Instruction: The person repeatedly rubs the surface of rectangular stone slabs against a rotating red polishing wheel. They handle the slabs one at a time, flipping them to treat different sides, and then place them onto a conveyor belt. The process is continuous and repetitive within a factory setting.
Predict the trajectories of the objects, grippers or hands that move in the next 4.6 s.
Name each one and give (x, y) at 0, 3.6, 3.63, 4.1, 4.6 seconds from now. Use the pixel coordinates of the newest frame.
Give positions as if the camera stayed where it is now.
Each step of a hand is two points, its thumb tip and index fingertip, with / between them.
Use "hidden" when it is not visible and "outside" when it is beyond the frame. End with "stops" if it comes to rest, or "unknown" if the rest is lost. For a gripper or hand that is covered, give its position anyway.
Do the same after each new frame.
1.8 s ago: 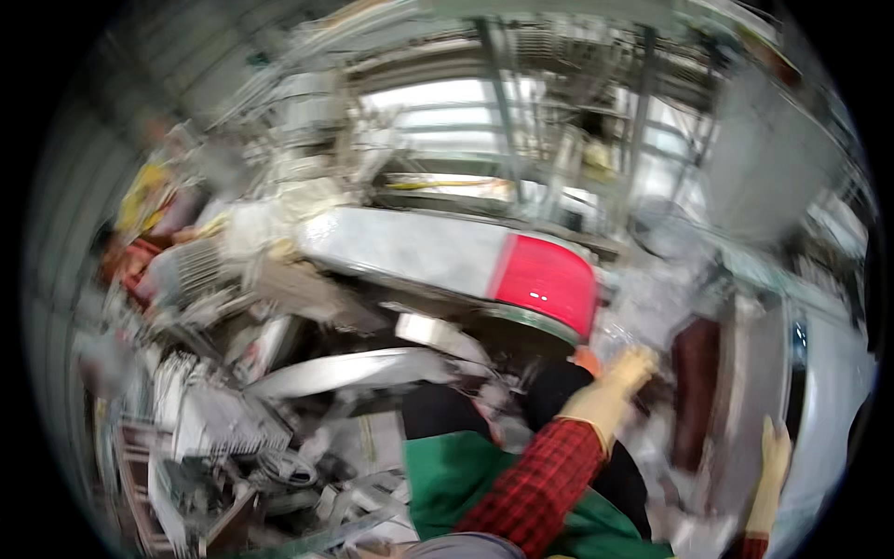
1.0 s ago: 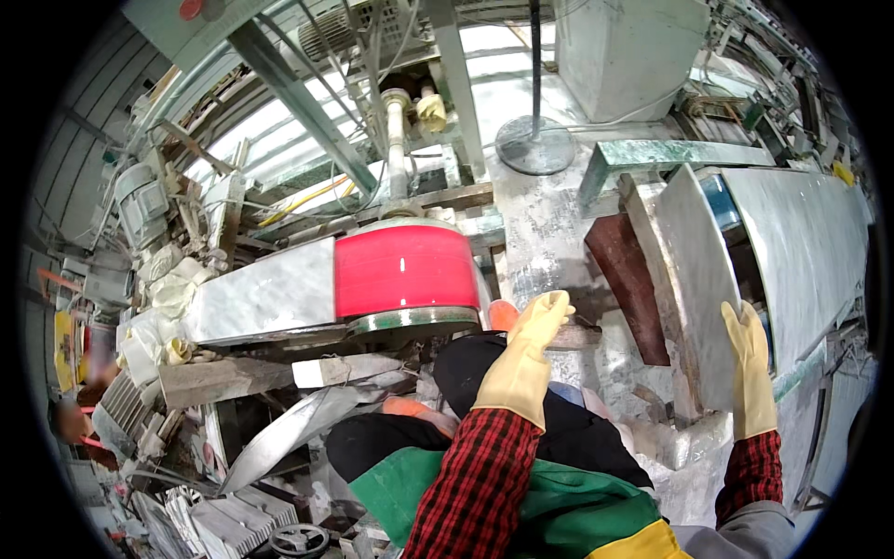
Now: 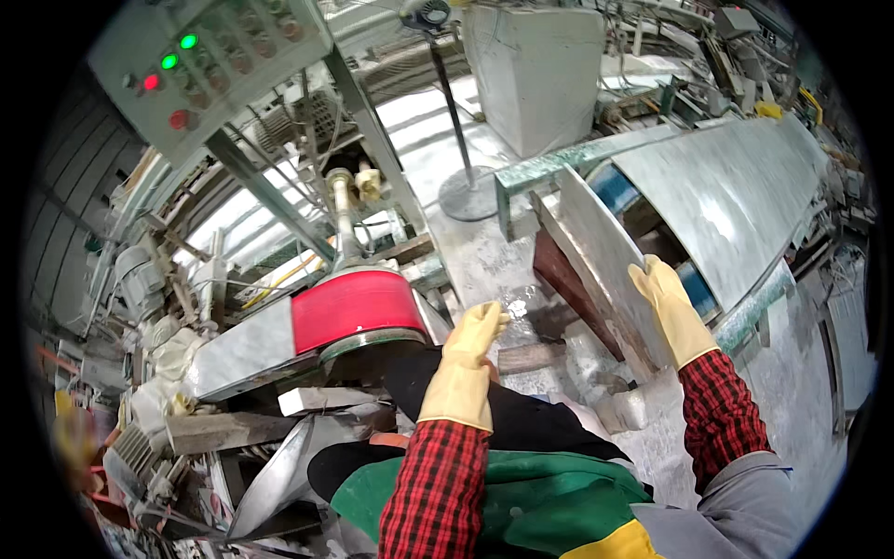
rectangular grey-white marble slab: (609, 266) hidden hidden hidden (509, 203)
left hand: (497, 304)/(501, 309) (537, 290)/(534, 293) (537, 290)/(534, 293) (536, 289)/(530, 292) (524, 261)/(520, 255)

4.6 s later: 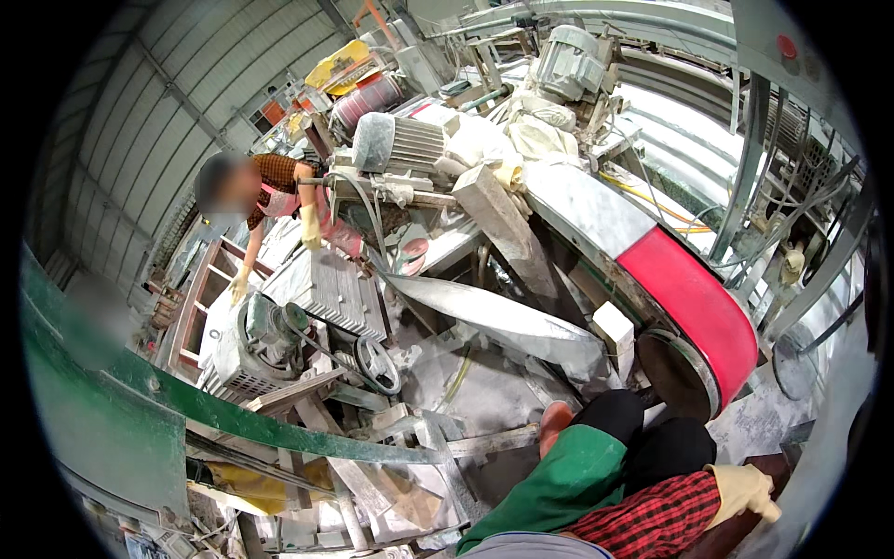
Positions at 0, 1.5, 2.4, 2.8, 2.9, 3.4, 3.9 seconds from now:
rectangular grey-white marble slab: (830, 454) (736, 316) (699, 284) (678, 277) (692, 272) (717, 299) (736, 323)
left hand: (787, 488)/(787, 475) (731, 343)/(730, 341) (743, 379)/(739, 363) (728, 362)/(732, 365) (729, 362)/(732, 363) (727, 353)/(739, 363) (745, 347)/(725, 353)
right hand: (784, 527)/(789, 519) (797, 382)/(790, 376) (764, 353)/(769, 359) (749, 343)/(759, 345) (745, 346)/(760, 341) (725, 319)/(736, 331) unknown

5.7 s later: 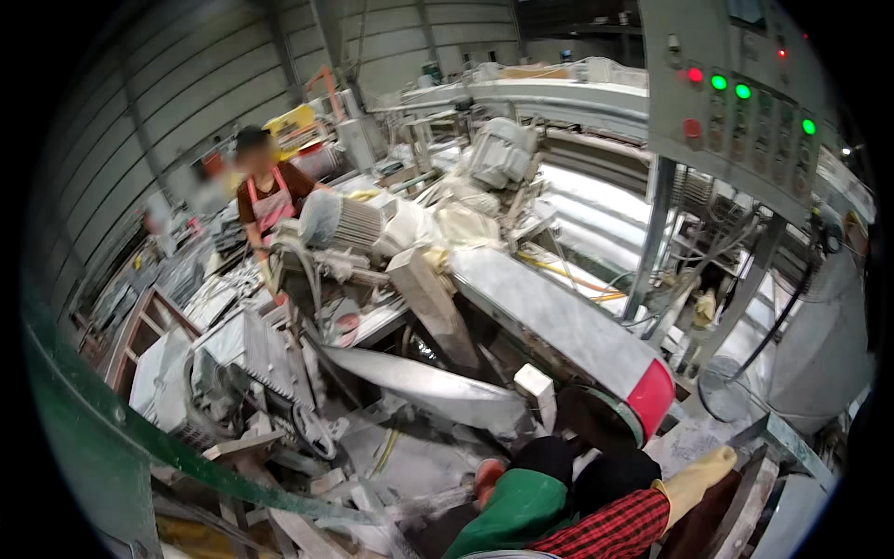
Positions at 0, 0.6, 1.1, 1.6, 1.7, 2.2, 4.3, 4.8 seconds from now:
rectangular grey-white marble slab: (793, 513) (791, 488) (790, 480) (788, 490) (789, 491) (787, 494) hidden hidden
left hand: (735, 458)/(732, 460) (737, 487)/(735, 481) (736, 487)/(734, 481) (737, 487)/(734, 483) (737, 488)/(734, 484) (738, 495)/(736, 491) (738, 519)/(737, 512) (735, 512)/(734, 505)
right hand: (738, 552)/(748, 548) (734, 534)/(752, 523) (724, 537)/(740, 527) (733, 539)/(749, 530) (735, 538)/(751, 530) (753, 529)/(765, 524) unknown

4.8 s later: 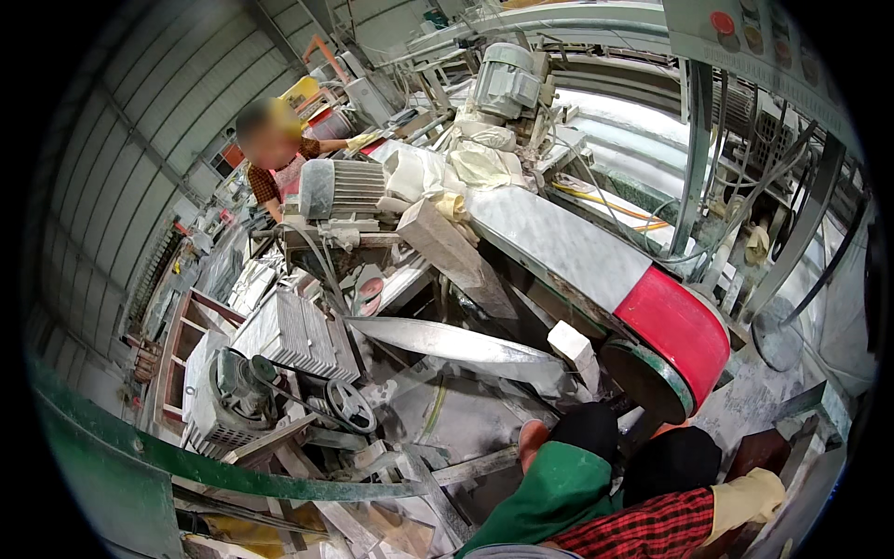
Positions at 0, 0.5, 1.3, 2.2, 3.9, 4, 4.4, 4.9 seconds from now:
rectangular grey-white marble slab: hidden (812, 480) (756, 372) (701, 335) (639, 301) (640, 303) (626, 296) (621, 295)
left hand: (763, 518)/(764, 508) (777, 480)/(776, 458) (757, 384)/(762, 392) (704, 343)/(705, 336) (690, 356)/(706, 366) (693, 355)/(706, 364) (721, 369)/(733, 381) (719, 370)/(718, 374)

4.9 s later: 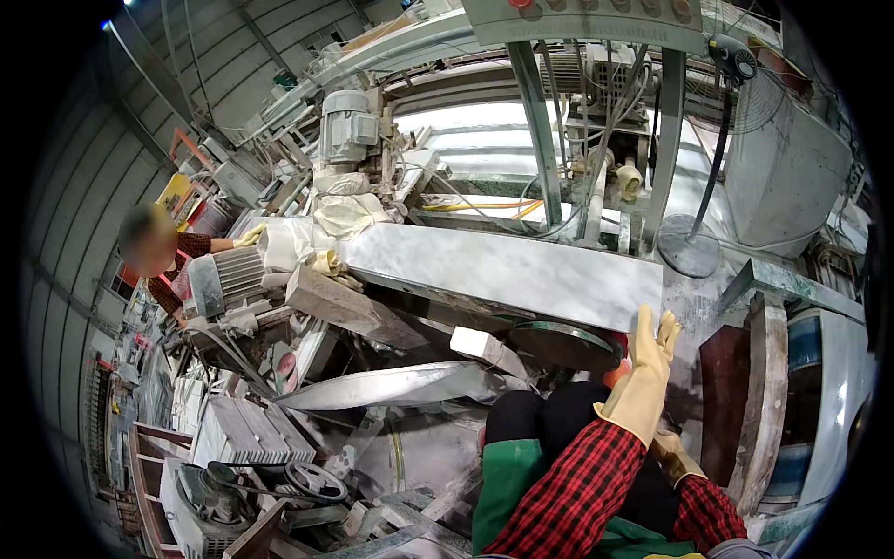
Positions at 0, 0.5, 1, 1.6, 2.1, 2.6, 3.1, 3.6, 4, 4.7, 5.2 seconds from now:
rectangular grey-white marble slab: (520, 275) (509, 275) (501, 273) (478, 268) stops
rectangular grey-white marble slab: (834, 398) (834, 398) (834, 398) (834, 398) (834, 398) (834, 398) (824, 383) (820, 387) (806, 393) (790, 401) (793, 400)
left hand: (644, 306)/(647, 310) (635, 306)/(631, 310) (632, 307)/(638, 310) (743, 340)/(736, 335) (744, 367)/(736, 357) (764, 387)/(757, 377) (753, 383)/(747, 374) (752, 386)/(744, 377) (747, 387)/(742, 378) (732, 380)/(726, 374) (722, 335)/(712, 333)
right hand: (646, 428)/(642, 434) (644, 433)/(642, 434) (646, 434)/(644, 436) (663, 443)/(660, 449) (642, 455)/(639, 459) (784, 401)/(789, 394) (819, 414)/(843, 417) (823, 414)/(840, 418) (813, 406)/(823, 415) (801, 415)/(801, 410) (803, 414)/(802, 408)

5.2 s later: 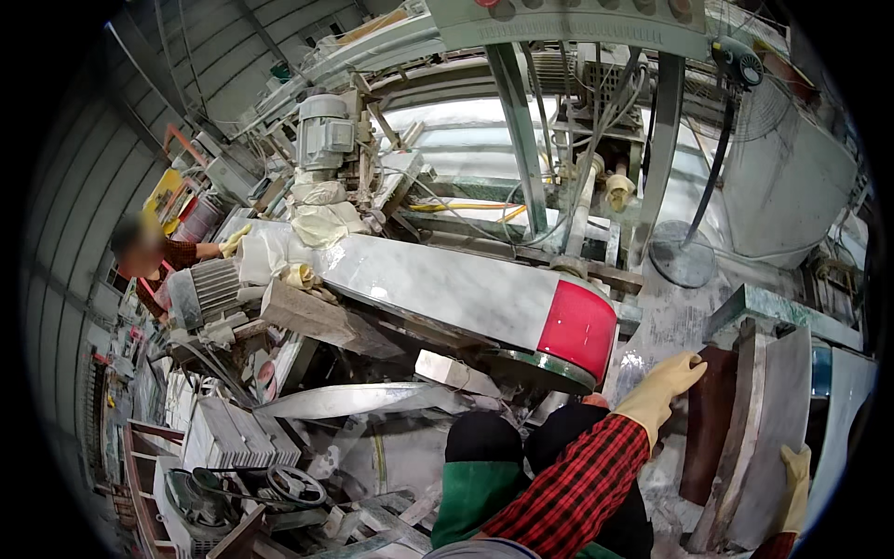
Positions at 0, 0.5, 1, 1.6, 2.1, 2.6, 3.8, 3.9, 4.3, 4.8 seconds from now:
left hand: (707, 366)/(697, 360) (721, 411)/(716, 400) (725, 420)/(721, 409) stops

